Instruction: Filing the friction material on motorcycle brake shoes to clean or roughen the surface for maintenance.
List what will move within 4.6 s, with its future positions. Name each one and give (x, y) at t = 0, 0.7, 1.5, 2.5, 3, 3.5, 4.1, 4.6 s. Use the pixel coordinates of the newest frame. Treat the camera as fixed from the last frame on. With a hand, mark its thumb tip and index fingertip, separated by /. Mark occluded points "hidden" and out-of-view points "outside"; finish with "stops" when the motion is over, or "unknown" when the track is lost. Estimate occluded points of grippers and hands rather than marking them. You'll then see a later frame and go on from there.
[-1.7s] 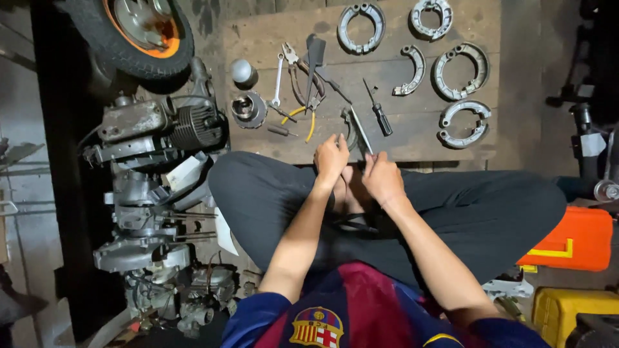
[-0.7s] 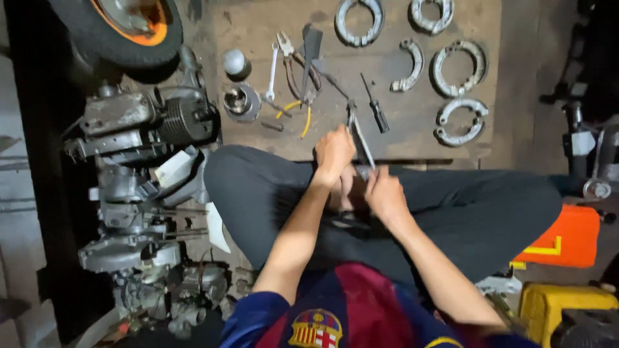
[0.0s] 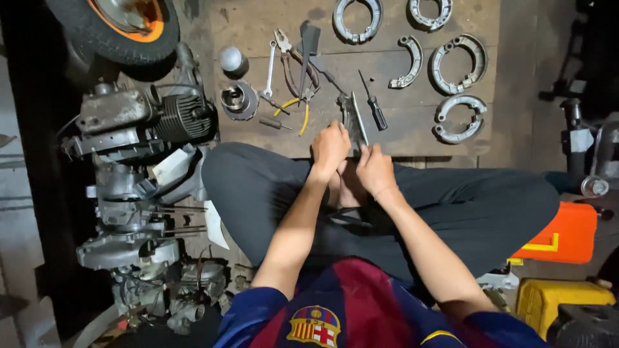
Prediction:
wire brush with pale handle: (362, 124) (359, 124) (361, 120) (360, 150) (358, 125) (357, 122) (355, 144) (354, 128)
right hand: (365, 153)/(369, 161) (362, 145)/(367, 153) (365, 143)/(369, 152) (362, 167)/(370, 174) (360, 144)/(368, 150) (360, 149)/(368, 153) (361, 163)/(369, 168) (355, 145)/(364, 150)

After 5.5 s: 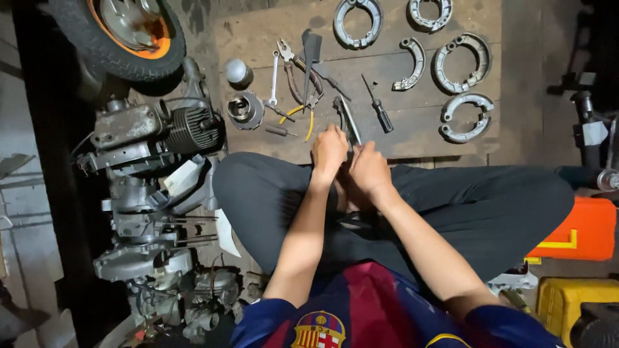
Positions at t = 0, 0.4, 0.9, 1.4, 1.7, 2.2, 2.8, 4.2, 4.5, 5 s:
wire brush with pale handle: (353, 127) (354, 124) (358, 142) (361, 156) (357, 145) (360, 149) (353, 134) (349, 124) stops
left hand: (335, 130)/(335, 137) (335, 130)/(336, 138) (339, 133)/(337, 139) (342, 135)/(340, 141) (341, 133)/(337, 140) (340, 132)/(337, 140) (342, 121)/(334, 135) (314, 107)/(335, 131) stops
right hand: (358, 154)/(366, 160) (358, 152)/(366, 159) (363, 171)/(369, 178) (364, 166)/(371, 173) (363, 174)/(371, 180) (365, 165)/(374, 169) (360, 168)/(367, 174) (352, 144)/(361, 152) (358, 143)/(363, 152) (355, 154)/(360, 162)

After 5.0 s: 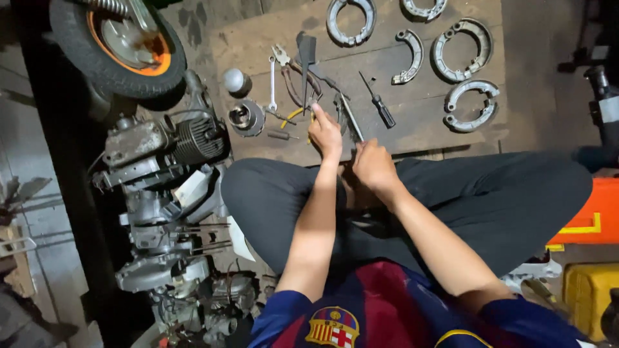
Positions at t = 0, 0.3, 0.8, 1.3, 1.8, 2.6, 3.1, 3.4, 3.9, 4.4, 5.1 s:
wire brush with pale handle: (354, 124) (356, 121) (352, 144) (353, 128) (351, 122) (350, 132) (352, 130) (373, 124) (390, 128) (362, 136) (348, 123)
left hand: (315, 107)/(338, 130) (316, 109)/(339, 131) (312, 111)/(335, 132) (318, 110)/(340, 132) (306, 109)/(332, 125) (302, 113)/(325, 128) (309, 111)/(333, 129) (311, 110)/(336, 128) (322, 113)/(340, 136) (321, 114)/(341, 137) (296, 111)/(321, 129)
right hand: (361, 151)/(367, 159) (362, 141)/(370, 149) (355, 172)/(366, 179) (355, 148)/(364, 151) (356, 152)/(365, 159) (356, 161)/(364, 167) (358, 149)/(366, 155) (383, 146)/(382, 160) (399, 148)/(389, 164) (367, 157)/(373, 166) (358, 157)/(366, 161)

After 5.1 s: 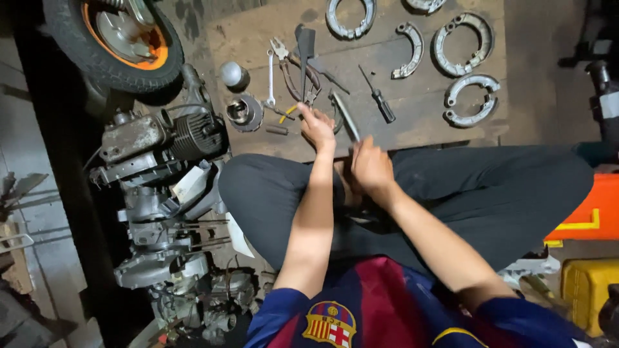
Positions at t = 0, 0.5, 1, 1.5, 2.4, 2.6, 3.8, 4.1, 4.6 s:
wire brush with pale handle: (349, 120) (351, 138) (352, 117) (353, 111) (351, 110) (354, 119) (353, 111) (355, 129) (355, 116)
left hand: (297, 107)/(322, 126) (301, 105)/(324, 125) (303, 107)/(328, 125) (300, 107)/(322, 125) (301, 102)/(321, 120) (309, 102)/(327, 119) stops
right hand: (359, 154)/(367, 159) (360, 156)/(370, 164) (360, 134)/(367, 142) (360, 138)/(368, 144) (362, 142)/(369, 149) (358, 132)/(365, 137) (358, 130)/(367, 138) (363, 146)/(370, 154) (359, 134)/(368, 140)

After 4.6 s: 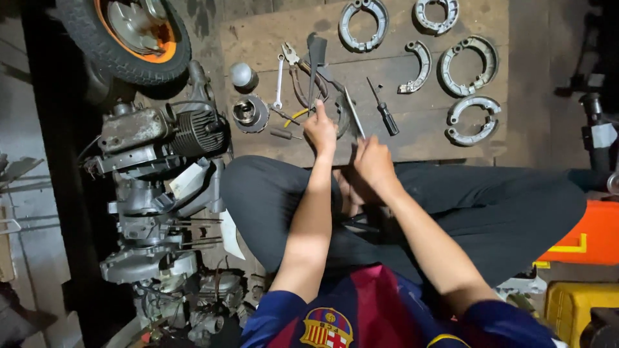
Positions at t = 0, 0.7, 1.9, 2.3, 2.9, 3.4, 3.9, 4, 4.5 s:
wire brush with pale handle: (356, 118) (350, 139) (355, 141) (356, 138) (358, 121) (353, 104) (353, 115) (355, 134) (354, 115)
right hand: (359, 136)/(367, 142) (358, 159)/(367, 167) (360, 159)/(368, 167) (362, 163)/(369, 172) (359, 137)/(364, 146) (357, 131)/(358, 140) (357, 151)/(361, 159) (358, 156)/(363, 164) (352, 133)/(356, 142)

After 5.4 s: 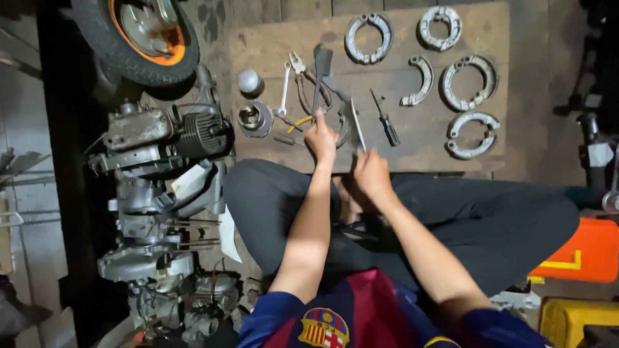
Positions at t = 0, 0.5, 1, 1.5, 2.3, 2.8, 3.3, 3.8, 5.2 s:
wire brush with pale handle: (358, 129) (357, 129) (361, 150) (360, 154) (358, 133) (356, 134) (354, 161) (415, 129) (415, 137)
curved metal brake shoe: (345, 127) (346, 130) (347, 126) (346, 134) (345, 127) (345, 124) (347, 125) (344, 107) (365, 126)
left hand: (319, 114)/(331, 133) (316, 114)/(331, 133) (325, 115)/(338, 135) (328, 118)/(339, 138) (312, 113)/(330, 129) (313, 113)/(330, 131) (313, 110)/(330, 130) (321, 106)/(338, 134) (274, 133)/(304, 173)
right hand: (360, 149)/(364, 157) (362, 157)/(367, 166) (365, 181)/(372, 188) (365, 167)/(371, 174) (366, 154)/(374, 159) (361, 172)/(367, 177) (357, 180)/(364, 186) (412, 156)/(410, 168) (412, 164)/(402, 180)

